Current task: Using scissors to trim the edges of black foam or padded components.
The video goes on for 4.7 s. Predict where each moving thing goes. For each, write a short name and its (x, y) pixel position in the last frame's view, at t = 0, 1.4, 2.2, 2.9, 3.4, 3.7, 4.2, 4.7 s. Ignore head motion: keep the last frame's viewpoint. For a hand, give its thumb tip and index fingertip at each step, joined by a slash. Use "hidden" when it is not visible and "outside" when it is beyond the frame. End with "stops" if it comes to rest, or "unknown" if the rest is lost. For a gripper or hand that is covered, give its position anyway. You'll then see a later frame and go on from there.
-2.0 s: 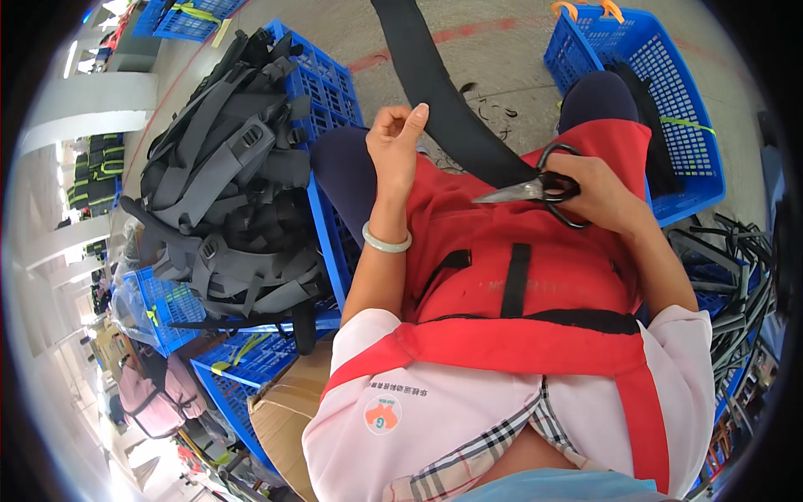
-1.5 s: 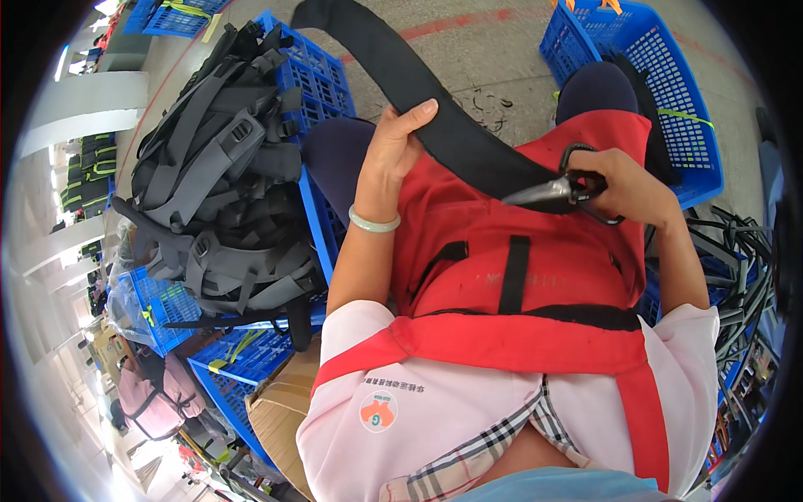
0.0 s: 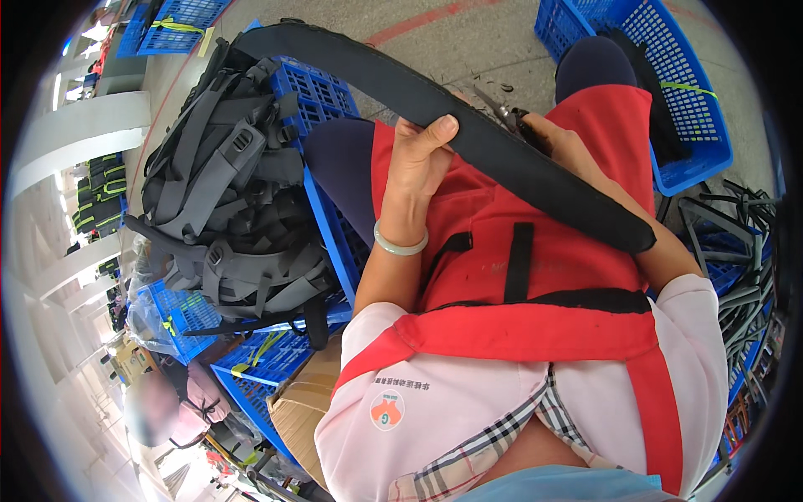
black-handled scissors: (509, 118) (659, 101) (621, 78) (658, 130) (663, 96) (714, 74) outside (526, 48)
black padded shoulder strap: (454, 119) (643, 61) hidden hidden hidden hidden hidden hidden
black padded shoulder strap: hidden hidden hidden (639, 95) (642, 85) (653, 50) outside (399, 71)
left hand: (453, 122)/(449, 100) (509, 118)/(512, 111) (499, 144)/(503, 138) (495, 147)/(500, 142) (498, 147)/(501, 141) (514, 76)/(509, 51) (508, 12)/outside (397, 53)/(396, 38)
right hand: (511, 158)/(513, 136) (643, 92)/(644, 97) (612, 81)/(622, 86) (646, 123)/(651, 136) (647, 96)/(652, 99) (689, 85)/(696, 82) outside (514, 85)/(522, 75)

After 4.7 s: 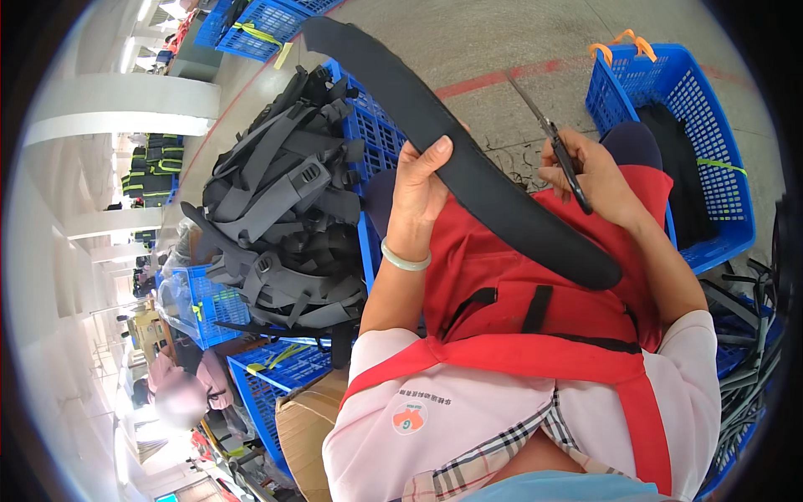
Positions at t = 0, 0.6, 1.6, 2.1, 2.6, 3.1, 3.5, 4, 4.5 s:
black-handled scissors: (556, 141) (537, 165) (531, 177) (561, 140) (529, 181) (514, 195) (503, 184) (479, 180) (485, 188)
black padded shoulder strap: (449, 148) (473, 164) (484, 169) (463, 162) (439, 155) (440, 166) (419, 161) (388, 160) (378, 165)
left hand: (448, 140)/(449, 125) (463, 153)/(463, 143) (480, 168)/(481, 151) (459, 156)/(455, 147) (446, 154)/(438, 145) (447, 177)/(448, 165) (435, 178)/(436, 164) (407, 176)/(397, 166) (398, 178)/(387, 163)
right hand: (541, 175)/(549, 165) (538, 209)/(546, 175) (533, 215)/(538, 179) (549, 172)/(555, 141) (520, 233)/(540, 182) (504, 242)/(525, 194) (493, 226)/(510, 184) (469, 220)/(483, 177) (476, 226)/(491, 188)

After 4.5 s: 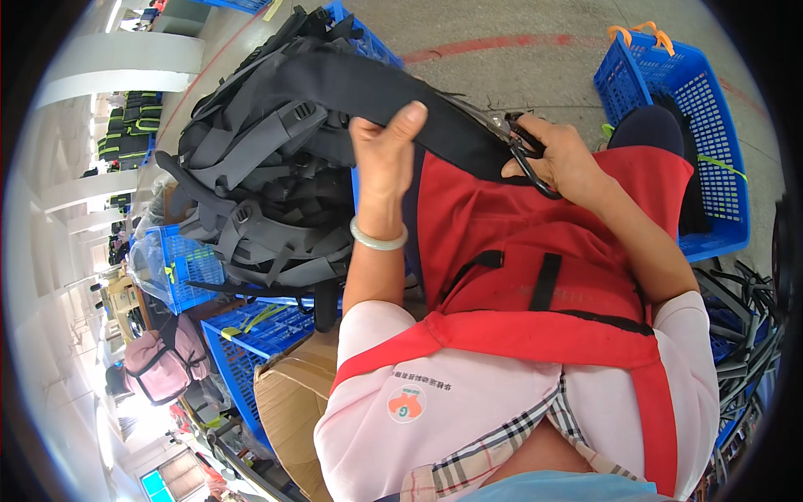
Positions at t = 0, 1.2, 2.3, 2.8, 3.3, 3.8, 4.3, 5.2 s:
black-handled scissors: (512, 136) (502, 132) (727, 169) (690, 199) (677, 97) (603, 95) (597, 106) (555, 147)
black padded shoulder strap: (391, 98) (432, 117) (685, 87) (682, 141) hidden hidden hidden hidden
black padded shoulder strap: (193, 187) (193, 187) (193, 187) (193, 187) (193, 187) (196, 194) (186, 196) (415, 105)
left hand: (423, 108)/(411, 90) (434, 118)/(424, 99) (525, 126)/(529, 115) (539, 162)/(545, 153) (354, 116)/(339, 104) (242, 197)/(212, 219) (222, 197)/(222, 195) (435, 104)/(440, 85)
right hand: (501, 174)/(516, 137) (489, 171)/(510, 138) (728, 145)/(722, 140) (684, 183)/(685, 186) (663, 97)/(664, 93) (616, 108)/(611, 86) (609, 117)/(606, 96) (530, 172)/(544, 161)

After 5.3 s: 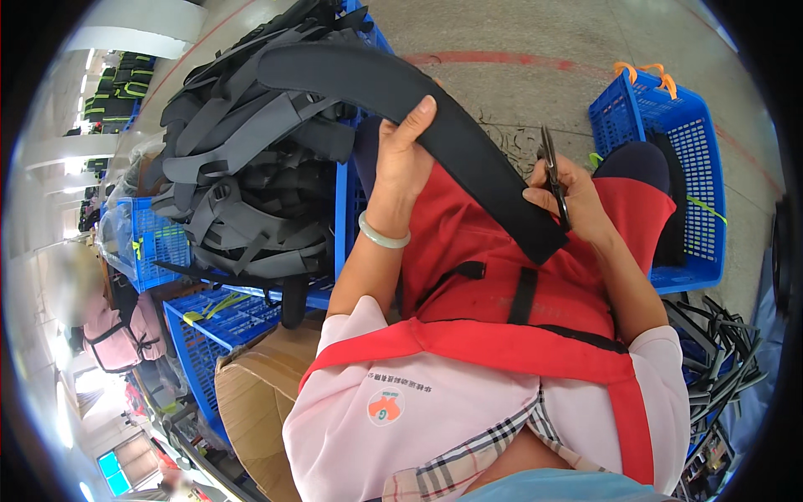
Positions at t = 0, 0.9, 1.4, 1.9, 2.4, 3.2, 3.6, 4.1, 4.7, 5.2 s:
black-handled scissors: (552, 177) (546, 137) (588, 102) (553, 134) (514, 174) (532, 178) (567, 189) (583, 189) (626, 129) (604, 156)
black padded shoulder strap: (432, 113) (474, 56) (536, 210) (486, 234) (481, 225) (477, 237) (495, 243) (503, 252) (538, 207) (495, 129)
left hand: (427, 100)/(431, 85) (490, 83)/(485, 66) (472, 246)/(467, 230) (490, 156)/(492, 152) (474, 134)/(476, 129) (487, 143)/(487, 139) (524, 169)/(522, 161) (537, 186)/(536, 179) (510, 181)/(522, 157) (467, 137)/(467, 117)
right hand: (526, 198)/(540, 189) (521, 175)/(537, 140) (552, 118)/(569, 115) (533, 167)/(544, 158) (498, 231)/(526, 180) (517, 222)/(537, 191) (557, 233)/(577, 208) (570, 243)/(592, 213) (590, 145)/(585, 147) (558, 180)/(554, 175)

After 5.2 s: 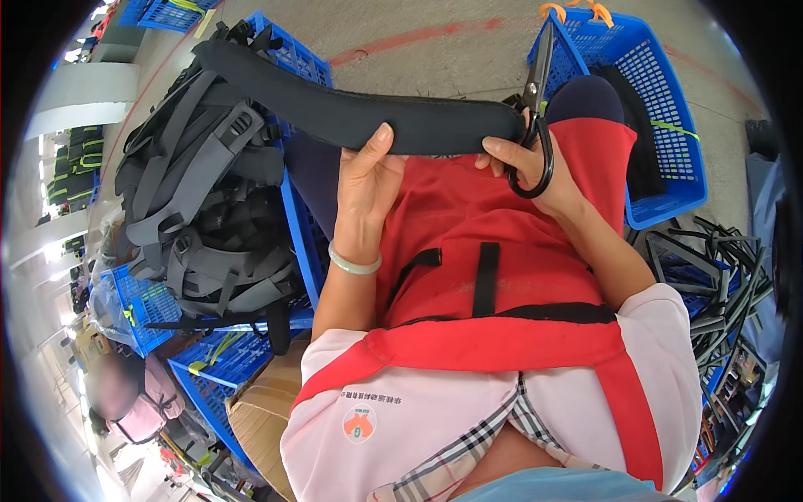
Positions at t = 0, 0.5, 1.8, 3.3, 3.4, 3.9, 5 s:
black-handled scissors: (534, 103) (480, 121) (473, 168) (473, 177) (477, 177) (465, 174) (456, 163)
black padded shoulder strap: (361, 120) (334, 115) (317, 125) (335, 133) (334, 134) (349, 133) (346, 126)
left hand: (380, 128)/(375, 109) (432, 142)/(421, 127) (396, 159)/(385, 141) (403, 172)/(394, 151) (408, 176)/(398, 154) (406, 168)/(400, 145) (401, 162)/(393, 137)
right hand: (489, 144)/(486, 139) (445, 158)/(452, 139) (483, 239)/(491, 176) (478, 235)/(497, 192) (479, 235)/(499, 193) (472, 240)/(489, 184) (457, 226)/(477, 165)

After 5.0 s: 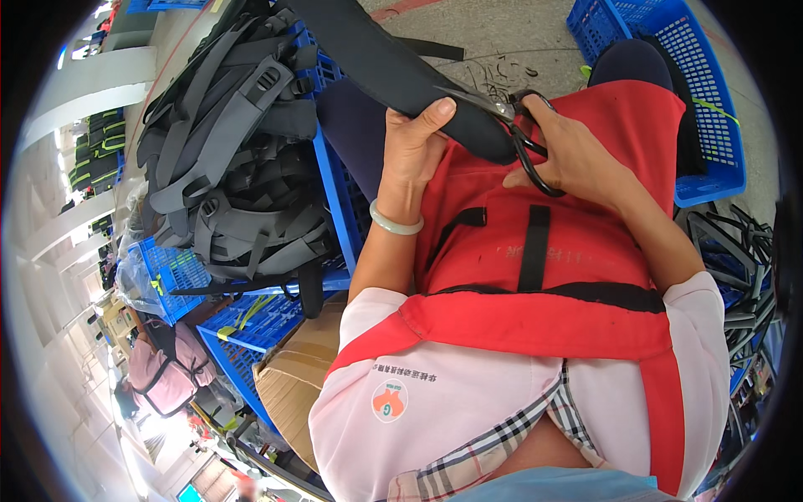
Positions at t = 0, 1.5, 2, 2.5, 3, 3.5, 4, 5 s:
black-handled scissors: (507, 113) (504, 108) (505, 105) (501, 110) (502, 106) (515, 109) (569, 122) (525, 114)
black padded shoulder strap: (386, 69) (408, 69) (415, 75) (412, 78) (417, 70) (424, 62) (417, 83) (448, 102)
left hand: (448, 108)/(439, 82) (451, 102)/(446, 76) (453, 99)/(445, 81) (448, 102)/(446, 80) (459, 101)/(461, 83) (473, 104)/(471, 84) (420, 83)/(417, 60) (461, 105)/(444, 86)
right hand: (508, 180)/(529, 117) (519, 148)/(524, 108) (522, 153)/(523, 108) (519, 142)/(522, 117) (518, 139)/(521, 113) (504, 138)/(509, 125) (579, 141)/(570, 123) (553, 165)/(542, 107)

